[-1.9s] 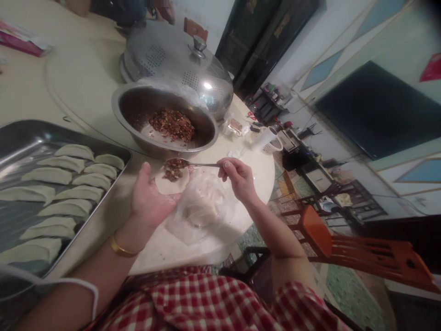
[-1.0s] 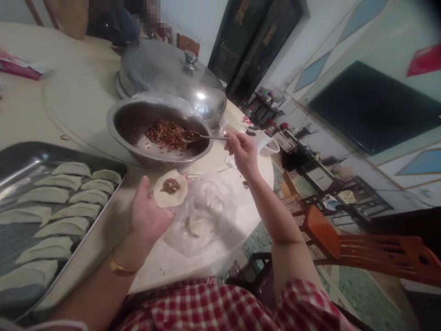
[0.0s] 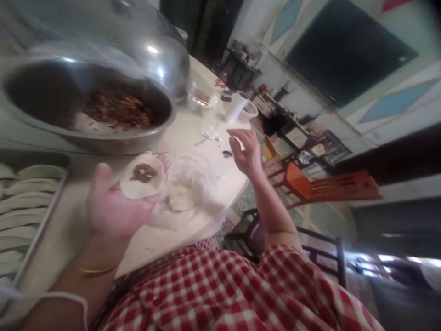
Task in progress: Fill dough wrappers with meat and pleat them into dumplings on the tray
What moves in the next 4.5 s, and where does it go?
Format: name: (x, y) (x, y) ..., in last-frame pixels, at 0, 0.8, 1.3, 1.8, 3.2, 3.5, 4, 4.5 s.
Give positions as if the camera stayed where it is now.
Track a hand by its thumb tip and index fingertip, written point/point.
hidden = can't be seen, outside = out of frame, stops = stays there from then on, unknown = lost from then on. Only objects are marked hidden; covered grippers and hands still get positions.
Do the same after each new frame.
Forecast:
dough wrapper with meat filling: (143, 177) (184, 200) (184, 210) (179, 204) (177, 194) (172, 197) stops
left hand: (106, 164)/(146, 156) (161, 184)/(182, 179) (158, 192)/(178, 184) (153, 188)/(180, 177) (141, 181)/(180, 166) (134, 184)/(172, 168) (140, 189)/(181, 173) (134, 190)/(175, 173)
right hand: (229, 137)/(221, 134) (234, 160)/(229, 155) (199, 212)/(189, 189) (205, 231)/(195, 202) (241, 184)/(228, 172) (190, 233)/(184, 205) (171, 261)/(159, 223) (168, 269)/(156, 225)

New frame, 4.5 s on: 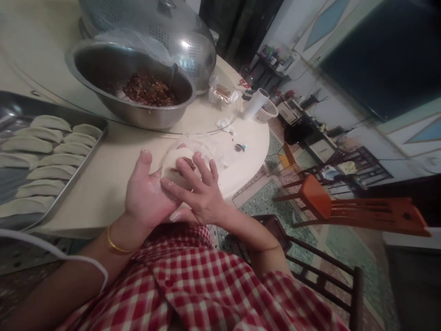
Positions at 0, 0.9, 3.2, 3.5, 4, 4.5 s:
dough wrapper with meat filling: (179, 167) (198, 191) hidden (185, 179) stops
left hand: (149, 150)/(185, 146) (177, 160)/(209, 166) unknown
right hand: (164, 226)/(160, 184) (211, 173)/(181, 178) (179, 219)/(174, 195) (202, 195)/(190, 193) (197, 193)/(186, 193) (197, 186)/(187, 188)

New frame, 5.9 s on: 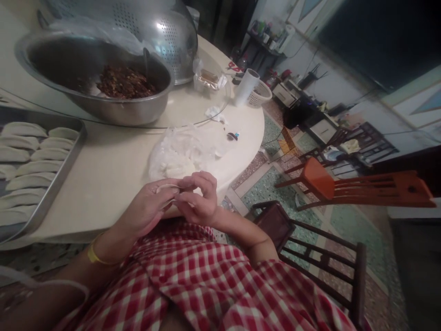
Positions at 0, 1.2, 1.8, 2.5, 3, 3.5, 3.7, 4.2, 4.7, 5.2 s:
dough wrapper with meat filling: (176, 196) (170, 195) (169, 199) (170, 190) (171, 187) (170, 187) (169, 187) (171, 185) (172, 187) (169, 184)
left hand: (185, 190)/(186, 189) (175, 184)/(174, 162) (172, 188)/(173, 184) (169, 183)/(168, 185) (167, 182)/(169, 185) (164, 186)/(171, 186) (162, 185)/(168, 186) (164, 181)/(167, 184) (164, 184)/(170, 184) (164, 182)/(166, 182)
right hand: (177, 199)/(175, 200) (170, 194)/(163, 188) (172, 194)/(163, 184) (172, 192)/(166, 179) (172, 190)/(166, 176) (170, 188)/(166, 184) (169, 186)/(165, 180) (170, 187)/(171, 165) (172, 188)/(163, 179) (179, 183)/(171, 173)

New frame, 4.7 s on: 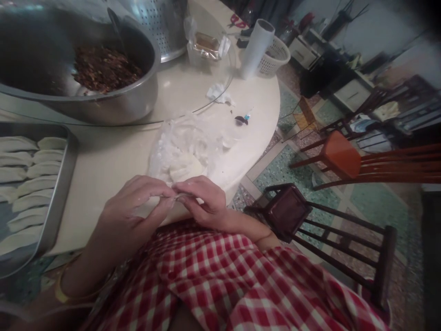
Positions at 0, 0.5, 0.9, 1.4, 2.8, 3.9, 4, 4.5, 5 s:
dough wrapper with meat filling: (175, 200) (171, 196) (170, 194) (168, 197) (167, 197) (162, 202) (164, 201) (161, 201) (160, 203)
left hand: (166, 197)/(172, 198) (166, 194)/(168, 192) (164, 195)/(169, 196) (162, 192)/(166, 195) (156, 195)/(157, 193) (158, 200)/(163, 200) (161, 202)/(164, 199) (153, 200)/(159, 198) (158, 200)/(158, 200)
right hand: (175, 201)/(164, 192) (182, 194)/(171, 184) (177, 189)/(164, 184) (173, 197)/(166, 185) (177, 194)/(169, 185) (167, 200)/(154, 190) stops

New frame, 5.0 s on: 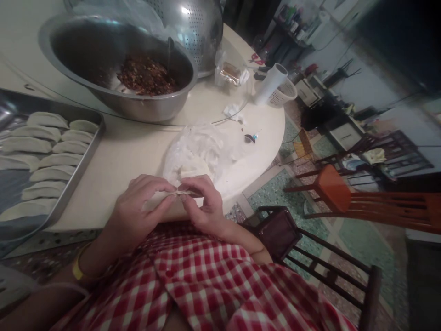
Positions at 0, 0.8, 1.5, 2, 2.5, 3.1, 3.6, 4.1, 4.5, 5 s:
dough wrapper with meat filling: (176, 196) (175, 193) (173, 189) (180, 187) (183, 189) (181, 192) (179, 193) (181, 188) (183, 189) (184, 190)
left hand: (172, 193)/(173, 194) (171, 189)/(171, 192) (170, 190)/(172, 179) (164, 183)/(166, 184) unknown
right hand: (182, 196)/(178, 184) (180, 197)/(179, 178) (187, 185)/(180, 170) (190, 190)/(185, 173) (191, 189)/(187, 186) (187, 188)/(185, 191) (194, 192)/(176, 193) (195, 191)/(189, 187) (197, 188)/(191, 189) (198, 185)/(192, 189)

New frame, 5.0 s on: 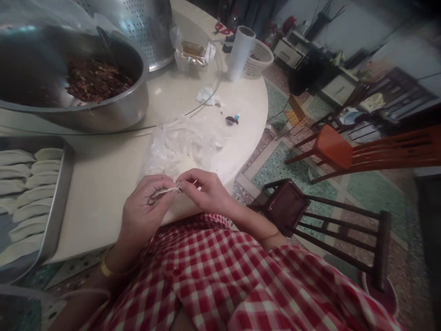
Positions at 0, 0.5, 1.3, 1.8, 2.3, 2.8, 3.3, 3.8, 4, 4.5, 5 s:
dough wrapper with meat filling: (167, 192) (169, 191) (173, 190) (183, 197) (189, 195) (191, 195) (194, 195) (194, 193) (194, 193) (195, 194) (196, 199)
left hand: (174, 190)/(174, 188) (172, 188)/(168, 183) (171, 186)/(171, 180) (189, 194)/(194, 193) (195, 194)/(190, 195) (201, 195)/(200, 194) (196, 191)/(197, 190) (191, 189)/(191, 189) (190, 191)/(193, 189) (191, 190)/(198, 187) (199, 199)/(203, 197)
right hand: (178, 184)/(174, 189) (180, 186)/(169, 188) (178, 189)/(175, 189) (192, 156)/(163, 165) unknown

